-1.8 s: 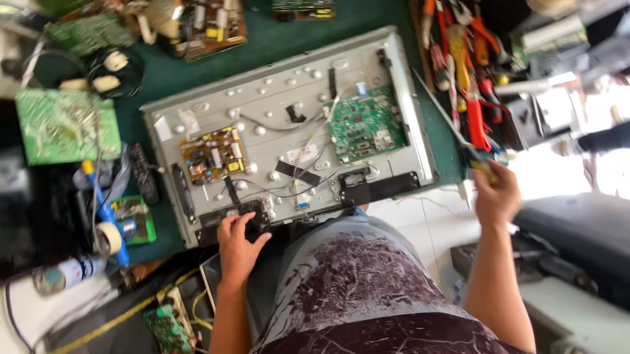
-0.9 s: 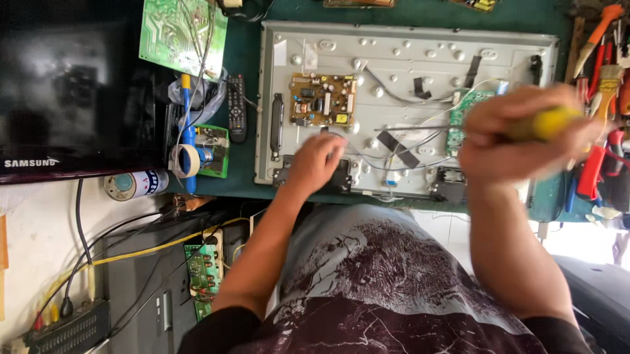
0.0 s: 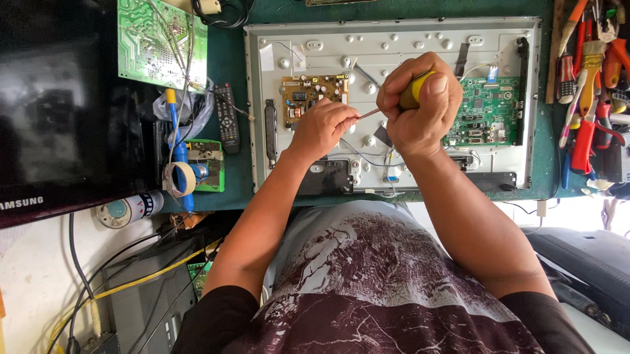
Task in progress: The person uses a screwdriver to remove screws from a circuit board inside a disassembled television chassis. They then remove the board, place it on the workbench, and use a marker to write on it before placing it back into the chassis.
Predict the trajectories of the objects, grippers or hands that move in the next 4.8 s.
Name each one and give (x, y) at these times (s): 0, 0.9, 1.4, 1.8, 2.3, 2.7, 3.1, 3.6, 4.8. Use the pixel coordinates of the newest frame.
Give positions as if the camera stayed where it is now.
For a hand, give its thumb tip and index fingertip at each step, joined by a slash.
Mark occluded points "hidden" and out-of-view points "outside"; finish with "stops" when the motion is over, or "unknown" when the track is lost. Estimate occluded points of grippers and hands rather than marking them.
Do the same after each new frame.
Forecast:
long screwdriver with yellow and black handle: (404, 100) (397, 109) (363, 74) (362, 77) (370, 87) (378, 88) (384, 84) (387, 88) (501, 117)
left hand: (357, 123)/(357, 121) (355, 128)/(359, 118) (359, 114)/(357, 107) (352, 116)/(361, 111) (361, 122)/(356, 104) (332, 145)/(330, 131) (330, 155)/(329, 146) (335, 149)/(332, 140) (340, 139)/(341, 130)
right hand: (439, 80)/(397, 93) (434, 97)/(375, 103) (355, 111)/(355, 100) (348, 109)/(353, 102) (346, 115)/(355, 105) (354, 110)/(360, 102) (355, 109)/(359, 96) (363, 110)/(365, 101) (437, 125)/(448, 115)

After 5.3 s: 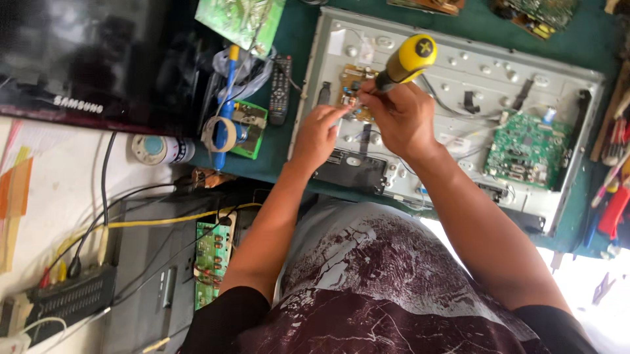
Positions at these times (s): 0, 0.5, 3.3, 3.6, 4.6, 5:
long screwdriver with yellow and black handle: (390, 77) (395, 74) (354, 24) (362, 46) (473, 62) (624, 131)
left hand: (336, 130)/(351, 111) (346, 129)/(362, 110) (375, 89)/(383, 76) (345, 104)/(348, 87) (361, 128)/(364, 111) (408, 139)/(411, 134)
right hand: (362, 100)/(367, 91) (372, 95)/(376, 87) (362, 84)/(357, 70) (366, 85)/(365, 78) (425, 91)/(432, 86) (548, 123)/(566, 118)

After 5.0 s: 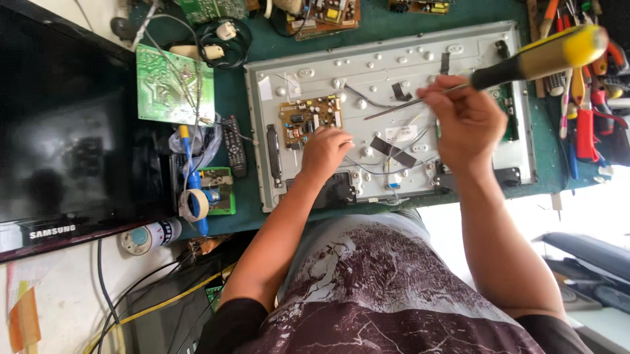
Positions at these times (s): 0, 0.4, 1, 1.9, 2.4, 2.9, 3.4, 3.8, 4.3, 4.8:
long screwdriver with yellow and black handle: (484, 78) (472, 78) (357, 39) (337, 35) (346, 23) (334, 30) (343, 22) (359, 37) (437, 33) (406, 57)
left hand: (350, 147)/(352, 142) (351, 140)/(353, 133) (340, 89)/(343, 85) (342, 88)/(344, 90) (341, 74)/(339, 71) (339, 82)/(342, 80) (287, 79)/(263, 45) (301, 91)/(307, 78) (355, 107)/(357, 106) (315, 121)/(317, 114)
right hand: (428, 96)/(438, 86) (423, 94)/(432, 84) (342, 63)/(343, 56) outside/(312, 8) (323, 53)/(329, 35) (322, 65)/(326, 52) (334, 51)/(330, 44) (331, 61)/(338, 51) (391, 59)/(400, 43) (366, 80)/(374, 66)

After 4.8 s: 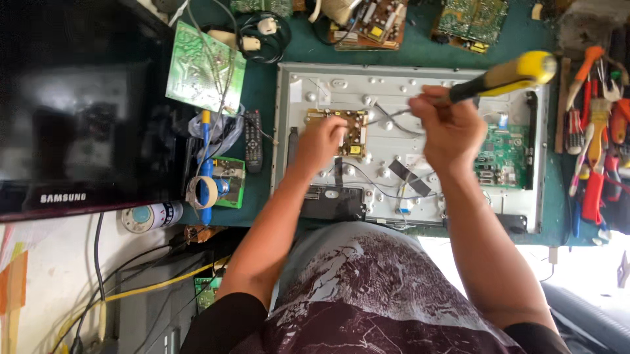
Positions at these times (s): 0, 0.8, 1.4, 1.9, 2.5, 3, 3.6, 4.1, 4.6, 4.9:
long screwdriver with yellow and black handle: (460, 92) (310, 67) (305, 69) (303, 50) (280, 72) (288, 71) (297, 76) (543, 170) (578, 224) (562, 214)
left hand: (346, 133)/(349, 126) (313, 109)/(311, 105) (318, 105)/(314, 101) (304, 112)/(299, 123) (296, 98)/(295, 103) (302, 110)/(294, 119) (313, 122)/(308, 119) (360, 139)/(360, 143) (382, 157)/(381, 160) (414, 144)/(417, 136)
right hand: (413, 105)/(426, 95) (299, 89)/(301, 81) (300, 92)/(314, 97) (280, 52)/(273, 19) (286, 101)/(289, 88) (286, 96)/(291, 85) (289, 97)/(298, 90) (508, 123)/(512, 110) (545, 268)/(544, 247) (546, 244)/(548, 228)

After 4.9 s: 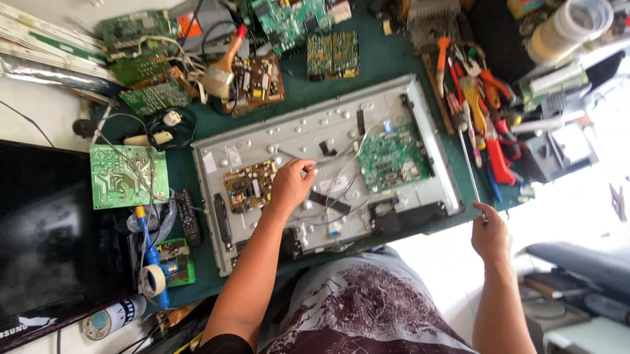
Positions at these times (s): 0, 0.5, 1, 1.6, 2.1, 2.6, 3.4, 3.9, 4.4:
long screwdriver with yellow and black handle: (474, 189) (478, 158) stops
circuit board with green and orange underside: (332, 54) (332, 54) (334, 52) (337, 91) (350, 169) (390, 186) (393, 195) (399, 215) (375, 222)
left hand: (315, 176)/(315, 169) (320, 103)/(317, 99) (311, 68)/(310, 67) (294, 131)/(287, 126) (297, 223)/(288, 212) (338, 225)/(333, 212) (329, 237)/(324, 223) (358, 246)/(366, 247) (333, 252)/(341, 247)
right hand: (476, 219)/(474, 204) (470, 190)/(473, 169) (468, 193)/(473, 180) (428, 165)/(427, 158) (427, 146)/(412, 137) (446, 163)/(437, 163) (455, 172)/(450, 170) (443, 190)/(442, 174) (419, 205)/(416, 191)

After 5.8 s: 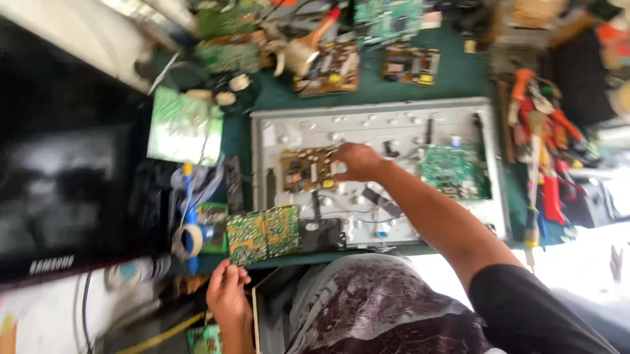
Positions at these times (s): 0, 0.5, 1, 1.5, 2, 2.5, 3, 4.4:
brown power supply circuit board: (310, 168) (342, 172) (456, 170) (472, 206) (439, 215) (436, 215) (429, 212) (432, 211)
circuit board with green and orange underside: (264, 234) (276, 222) (277, 218) (297, 224) (308, 221) stops
left hand: (233, 272)/(229, 266) (243, 255)/(241, 248) (249, 251)/(246, 244) (271, 253)/(266, 247) (369, 238)/(366, 230) (395, 244)/(389, 237) (393, 241)/(389, 236) (412, 241)/(411, 233)
right hand: (333, 183)/(331, 166) (357, 170)/(371, 168) (494, 187)/(488, 187) (504, 235)/(503, 232) (462, 237)/(468, 226) (476, 231)/(476, 217) (466, 224)/(465, 212) (463, 223)/(463, 209)

